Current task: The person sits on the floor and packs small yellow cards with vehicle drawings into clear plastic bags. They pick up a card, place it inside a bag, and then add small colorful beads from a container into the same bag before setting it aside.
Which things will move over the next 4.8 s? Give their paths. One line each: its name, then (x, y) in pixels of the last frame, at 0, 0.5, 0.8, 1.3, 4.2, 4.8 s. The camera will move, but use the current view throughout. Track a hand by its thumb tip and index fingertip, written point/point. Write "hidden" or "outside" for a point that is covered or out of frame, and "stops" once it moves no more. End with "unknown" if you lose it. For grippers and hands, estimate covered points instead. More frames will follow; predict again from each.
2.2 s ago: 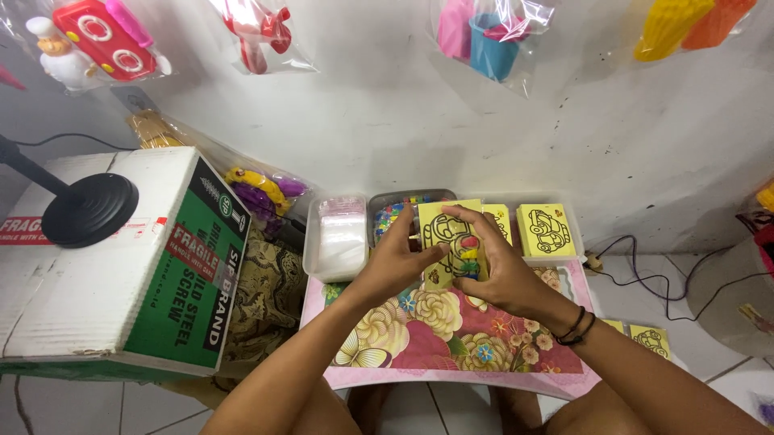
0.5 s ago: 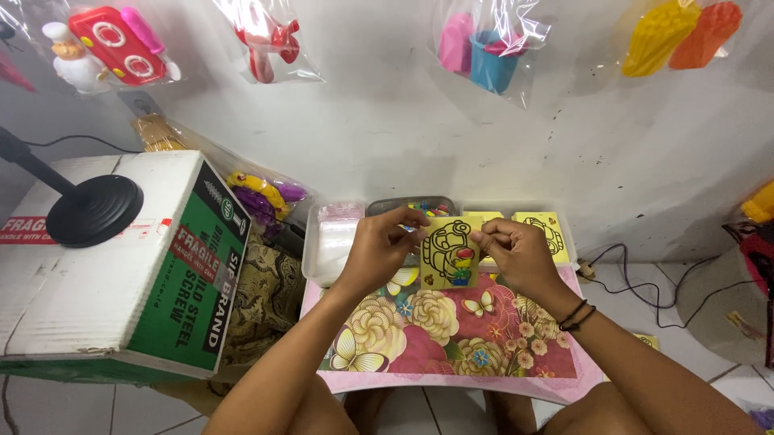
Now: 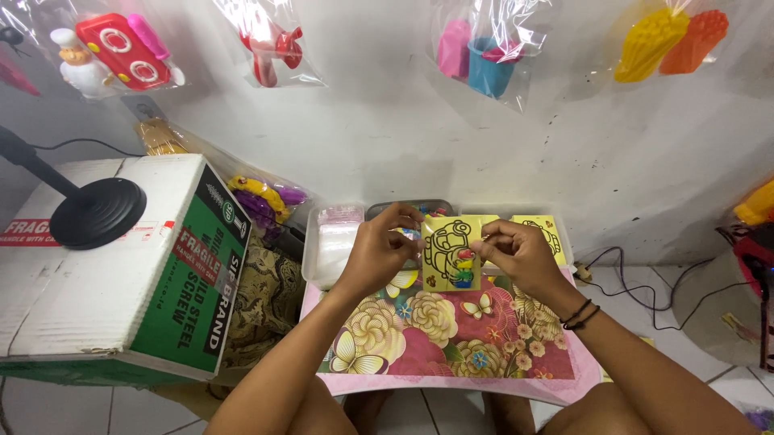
filled clear packet with yellow vehicle card and beads: (451, 253) (476, 243) (559, 237) (654, 370) (698, 373) (757, 385)
left hand: (422, 245)/(422, 219) (421, 246)/(425, 237) (439, 260)/(443, 251) (428, 288)/(427, 279) (485, 285)/(492, 271) (742, 367)/(771, 347)
right hand: (476, 243)/(479, 243) (501, 233)/(504, 233) (585, 221)/(583, 224) (678, 375)/(667, 373) (714, 387)/(734, 386) (759, 400)/outside

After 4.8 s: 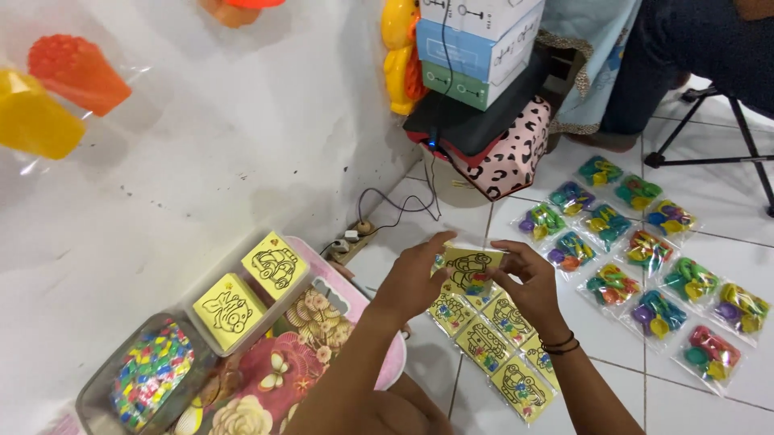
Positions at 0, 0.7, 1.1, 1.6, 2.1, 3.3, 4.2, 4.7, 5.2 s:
clear plastic bag: hidden hidden hidden hidden hidden hidden (71, 428) (71, 428) outside
left hand: (447, 272)/(453, 237) (432, 284)/(424, 267) (424, 302)/(415, 285) (432, 305)/(427, 290) (424, 303)/(420, 289) (131, 348)/(131, 331) (162, 410)/(166, 396) (114, 421)/(120, 401) outside/(86, 405)
right hand: (485, 271)/(491, 244) (489, 247)/(490, 247) (484, 260)/(487, 265) (477, 265)/(482, 265) (476, 272)/(480, 250) (234, 382)/(233, 350) (301, 369)/(307, 373) (293, 376)/(298, 368) (276, 397)/(275, 380)

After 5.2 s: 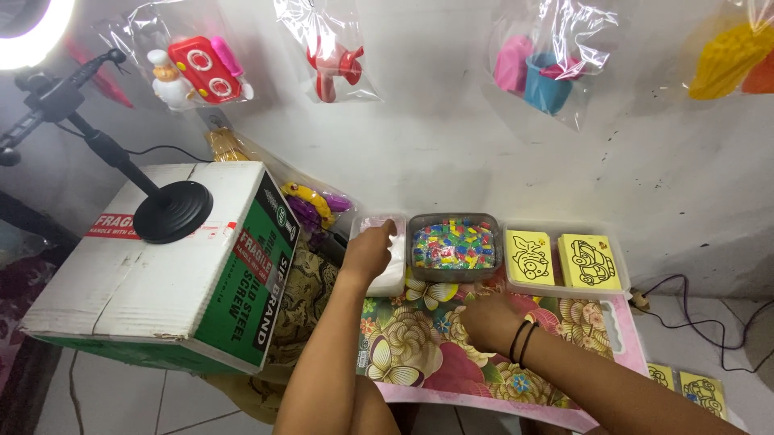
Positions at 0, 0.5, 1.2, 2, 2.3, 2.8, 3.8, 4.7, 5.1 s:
clear plastic bag: (382, 245) (418, 251) (463, 310) (454, 270) (447, 253) (446, 261) (453, 281) (450, 286) (450, 291)
left hand: (381, 249)/(392, 235) (400, 263)/(421, 251) (459, 311)/(465, 308) (441, 267)/(430, 258) (434, 261)/(430, 259) (426, 263)/(427, 262) (445, 280)/(450, 282) (451, 289)/(451, 280) (445, 282)/(447, 274)
right hand: (474, 337)/(481, 325) (451, 291)/(440, 247) (473, 288)/(448, 269) (481, 287)/(453, 249) (483, 275)/(453, 237) (491, 254)/(474, 221) (503, 259)/(460, 266) (484, 273)/(447, 290) (476, 283)/(449, 307)

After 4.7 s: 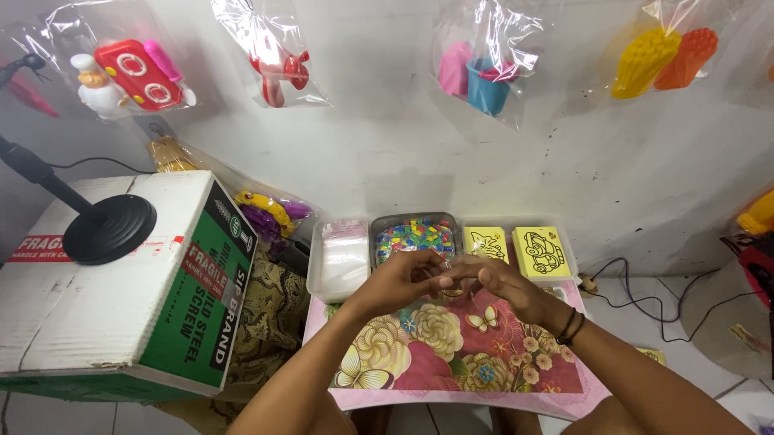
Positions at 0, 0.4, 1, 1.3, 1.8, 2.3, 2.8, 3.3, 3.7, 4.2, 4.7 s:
left hand: (446, 283)/(447, 273) (440, 275)/(442, 267) (442, 291)/(442, 271) (441, 289)/(441, 273) (430, 282)/(435, 261) (429, 285)/(432, 257) (429, 285)/(434, 258) (428, 286)/(433, 261) (426, 285)/(431, 261) stops
right hand: (481, 268)/(442, 284) (472, 278)/(443, 301) (475, 267)/(447, 286) (472, 267)/(441, 288) (473, 270)/(459, 288) (516, 259)/(517, 247) (530, 273)/(541, 269) (527, 268)/(534, 265) (527, 270)/(535, 267) (539, 272)/(542, 256) (549, 239)/(536, 235)

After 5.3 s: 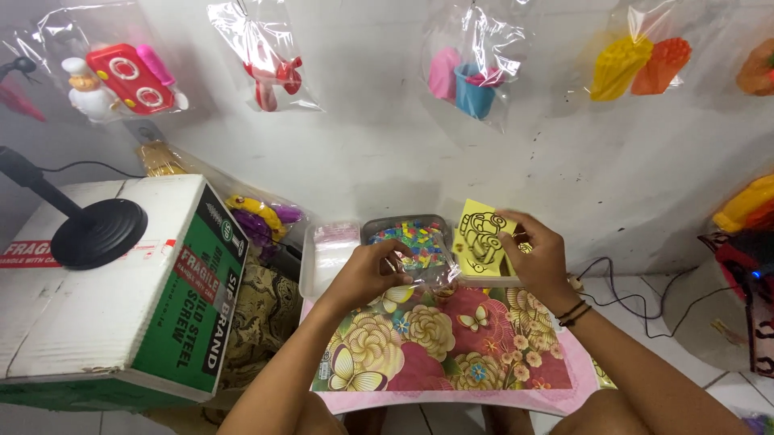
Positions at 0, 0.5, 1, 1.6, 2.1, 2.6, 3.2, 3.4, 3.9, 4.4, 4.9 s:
yellow card with police car drawing: (481, 237) (474, 230) (468, 234) (458, 244) (444, 257) (440, 258) (464, 233) (468, 234) (457, 240) (463, 229) (458, 235)
left hand: (407, 283)/(409, 258) (409, 285)/(411, 258) (409, 275)/(408, 254) (410, 273)/(409, 256) (409, 272)/(408, 257) (407, 270)/(404, 262) (403, 271)/(400, 266) (403, 270)/(401, 265) (403, 269)/(399, 267) (407, 266)/(400, 265) (409, 260)/(406, 257)
right hand: (503, 237)/(501, 208) (505, 235)/(505, 214) (499, 236)/(504, 220) (490, 243)/(493, 224) (474, 251)/(469, 233) (469, 256)/(466, 233) (498, 233)/(498, 213) (500, 232)/(502, 213) (490, 236)/(490, 217) (496, 233)/(503, 212) (492, 236)/(496, 216)

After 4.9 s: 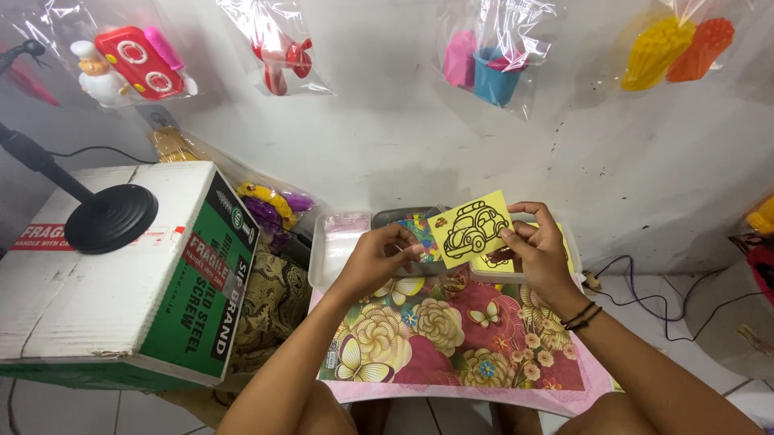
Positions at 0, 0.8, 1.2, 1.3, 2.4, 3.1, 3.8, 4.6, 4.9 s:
clear plastic bag: (437, 268) (440, 267) (433, 275) (433, 276) (424, 254) (427, 257) (423, 253) (428, 246) (429, 247)
yellow card with police car drawing: (472, 228) (442, 264) (429, 281) (428, 284) (417, 259) (420, 262) (417, 258) (422, 250) (423, 252)
left hand: (420, 252)/(418, 250) (425, 263)/(422, 257) (433, 267)/(427, 259) (435, 267)/(429, 260) (411, 270)/(407, 238) (415, 273)/(409, 241) (411, 266)/(406, 235) (416, 261)/(407, 226) (415, 261)/(407, 227)
right hand: (508, 231)/(513, 210) (483, 247)/(467, 237) (462, 282)/(457, 263) (461, 284)/(456, 266) (477, 243)/(469, 230) (467, 297)/(459, 286) (459, 284)/(456, 280) (436, 330)/(435, 331) (433, 333)/(434, 337)

